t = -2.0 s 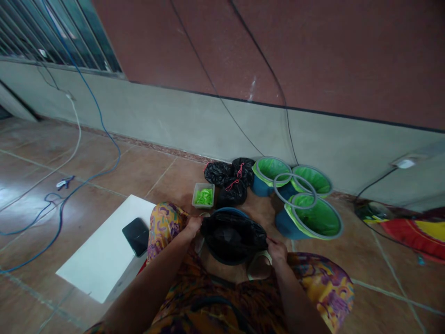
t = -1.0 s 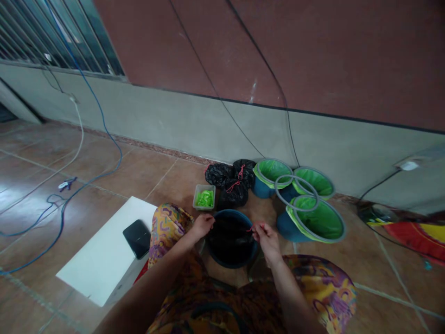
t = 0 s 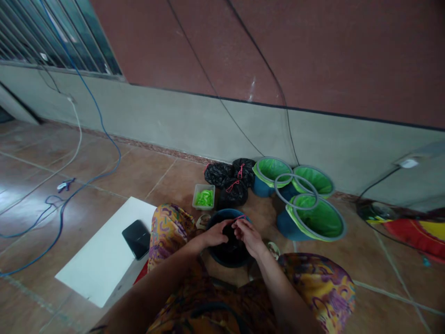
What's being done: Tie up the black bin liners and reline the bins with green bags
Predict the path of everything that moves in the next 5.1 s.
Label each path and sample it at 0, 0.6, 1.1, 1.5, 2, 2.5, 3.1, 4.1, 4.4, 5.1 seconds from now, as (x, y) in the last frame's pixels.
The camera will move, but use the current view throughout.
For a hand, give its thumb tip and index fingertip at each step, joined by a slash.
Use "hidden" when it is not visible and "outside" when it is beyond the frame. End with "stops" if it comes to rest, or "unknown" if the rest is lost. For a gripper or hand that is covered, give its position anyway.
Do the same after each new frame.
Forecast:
left hand: (228, 239)/(236, 219) (230, 219)/(232, 225) (236, 224)/(238, 228) (232, 230)/(233, 238) (226, 222)/(227, 229) (226, 222)/(227, 226) (232, 228)/(232, 233) (235, 227)/(232, 240) (233, 230)/(233, 234) (229, 236)/(234, 233)
right hand: (237, 221)/(235, 225) (244, 217)/(243, 219) (232, 216)/(233, 221) (249, 208)/(247, 216) (246, 237)/(248, 236) (238, 236)/(238, 246) (234, 234)/(235, 240) (236, 228)/(236, 226) (239, 237)/(240, 246) (234, 227)/(227, 228)

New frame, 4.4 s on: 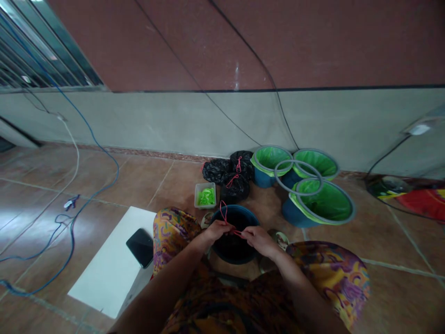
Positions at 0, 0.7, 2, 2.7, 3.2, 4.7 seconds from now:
right hand: (241, 234)/(242, 243) (235, 225)/(229, 226) unknown

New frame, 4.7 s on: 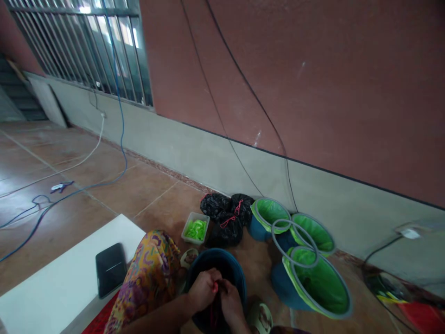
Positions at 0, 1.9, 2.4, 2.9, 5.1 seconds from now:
black bin liner with red drawstring: (216, 297) (212, 300) (216, 301) (236, 227) (222, 205)
green plastic bag: (196, 229) (196, 229) (196, 229) hidden (202, 219)
left hand: (216, 288)/(221, 290) (213, 305)/(219, 297) (218, 294)/(224, 296) (236, 207)/(242, 207) (201, 233)/(199, 223)
right hand: (220, 284)/(213, 285) (220, 300)/(213, 287) unknown

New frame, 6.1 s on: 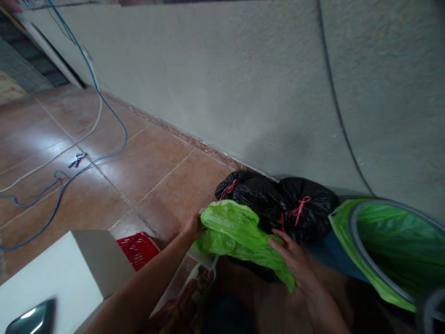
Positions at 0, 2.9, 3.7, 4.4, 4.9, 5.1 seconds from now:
green plastic bag: (240, 237) outside outside outside outside outside

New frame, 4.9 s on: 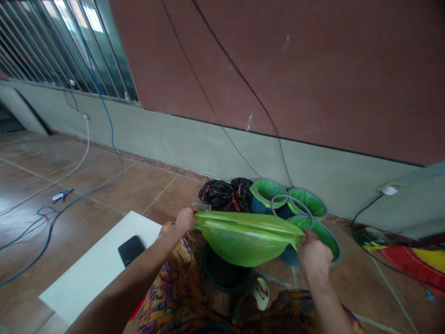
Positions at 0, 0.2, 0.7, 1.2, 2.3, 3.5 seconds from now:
green plastic bag: (247, 238) (246, 240) (261, 245) (255, 255) (255, 250) (239, 230)
left hand: (193, 218)/(199, 214) (197, 215)/(202, 217) (220, 223)/(231, 218) (210, 220)/(216, 219) (213, 224)/(218, 223) (219, 247)/(220, 226)
right hand: (306, 237)/(304, 231) (302, 253)/(299, 247) (242, 224)/(236, 215) unknown

